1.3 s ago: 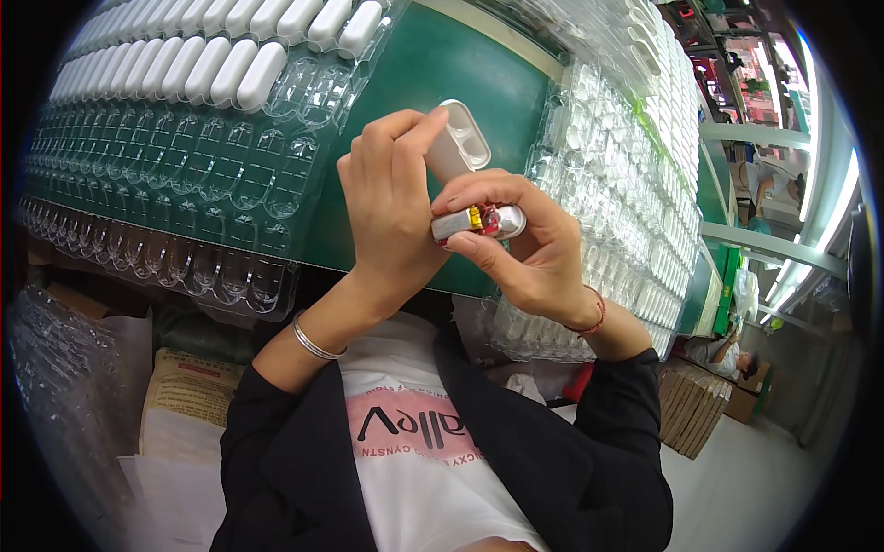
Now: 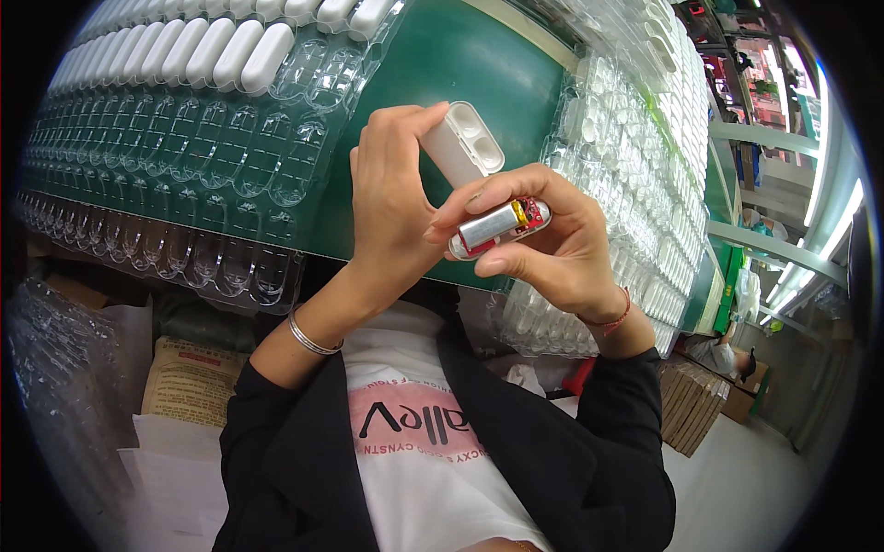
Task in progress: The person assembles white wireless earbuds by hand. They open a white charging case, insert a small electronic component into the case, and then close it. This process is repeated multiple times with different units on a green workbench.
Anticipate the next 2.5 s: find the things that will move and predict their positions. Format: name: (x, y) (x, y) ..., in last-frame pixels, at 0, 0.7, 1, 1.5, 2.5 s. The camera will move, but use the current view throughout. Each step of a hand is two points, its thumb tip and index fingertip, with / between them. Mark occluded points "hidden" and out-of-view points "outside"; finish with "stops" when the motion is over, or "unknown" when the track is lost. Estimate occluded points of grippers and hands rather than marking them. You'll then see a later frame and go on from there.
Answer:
white earbud charging case: (463, 144) (465, 147) (468, 152) (475, 160) (475, 176)
white case insert with battery and circuit: (499, 228) (499, 239) (542, 186) (542, 152) (490, 166)
left hand: (490, 193)/(446, 112) (487, 191)/(450, 110) (477, 192)/(455, 114) (481, 196)/(463, 121) (477, 204)/(471, 136)
right hand: (477, 260)/(466, 208) (471, 278)/(474, 201) (520, 212)/(540, 131) (525, 168)/(540, 133) (502, 179)/(506, 172)

